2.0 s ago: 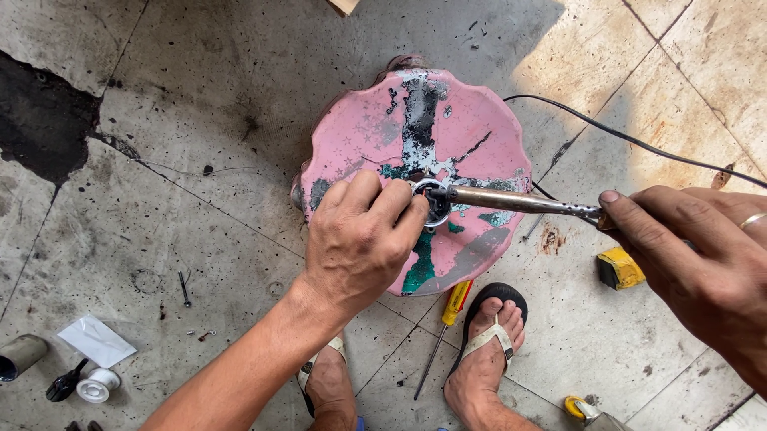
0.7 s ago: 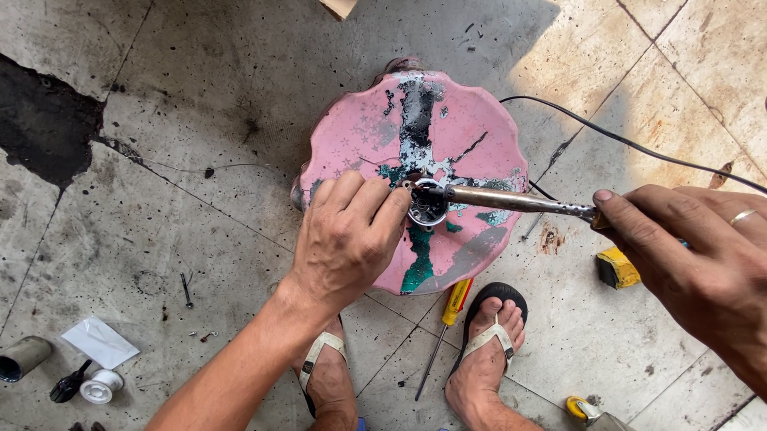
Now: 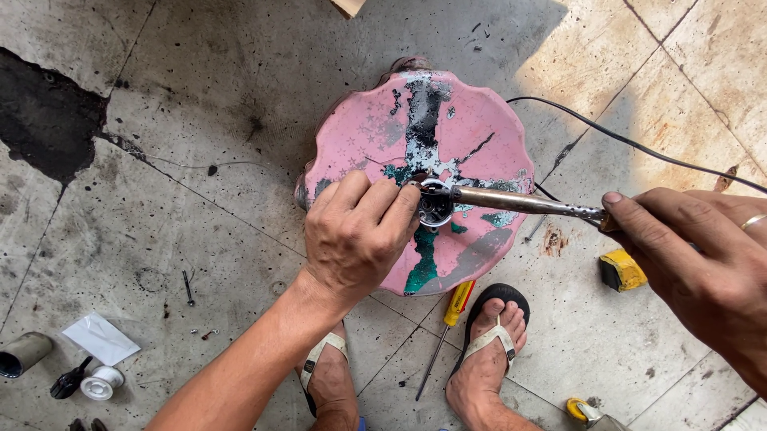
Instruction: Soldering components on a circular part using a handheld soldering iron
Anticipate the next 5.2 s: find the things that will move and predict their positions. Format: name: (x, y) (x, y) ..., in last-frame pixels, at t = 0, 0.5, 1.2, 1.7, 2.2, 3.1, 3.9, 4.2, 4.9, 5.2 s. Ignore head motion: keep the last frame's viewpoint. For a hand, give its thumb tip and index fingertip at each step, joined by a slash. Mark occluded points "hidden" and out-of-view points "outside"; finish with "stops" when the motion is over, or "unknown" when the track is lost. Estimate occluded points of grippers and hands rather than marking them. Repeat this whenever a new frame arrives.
thin solder wire: (253, 163) (252, 166) (253, 169) (256, 168) (255, 166) (258, 169) (260, 168) (259, 170) (248, 162) (242, 142)
left hand: (413, 192)/(408, 191) (413, 194)/(409, 190) (417, 192)/(411, 194) (419, 191)/(412, 203) (413, 190)/(409, 196) (409, 192)/(405, 206) (412, 195)/(409, 210) (411, 193)/(406, 211) (395, 200)/(391, 206) (376, 226)/(359, 196)

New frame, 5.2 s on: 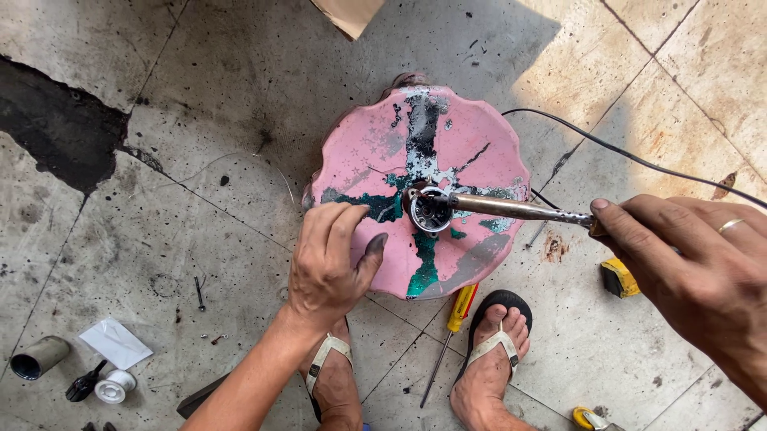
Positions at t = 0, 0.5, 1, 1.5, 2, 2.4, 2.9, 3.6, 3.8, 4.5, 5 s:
thin solder wire: (254, 156) (256, 165) (256, 165) (247, 174) (235, 164) (240, 154) (239, 156) (242, 158) (242, 158) (245, 163) (246, 167)
left hand: (380, 235)/(363, 205) (332, 261)/(348, 254) (343, 283)/(357, 277) (360, 257)/(365, 247) (390, 232)/(393, 225) (397, 219)/(401, 213) (398, 209)/(401, 205) (399, 207)/(404, 206) (403, 208)/(405, 206) (405, 213)/(412, 203) (409, 214)/(415, 203)
right hand: (612, 231)/(606, 212) (608, 229)/(605, 212) (609, 231)/(608, 213) (611, 229)/(608, 209) (613, 228)/(612, 210) (625, 240)/(610, 213) (619, 231)/(607, 208) stops

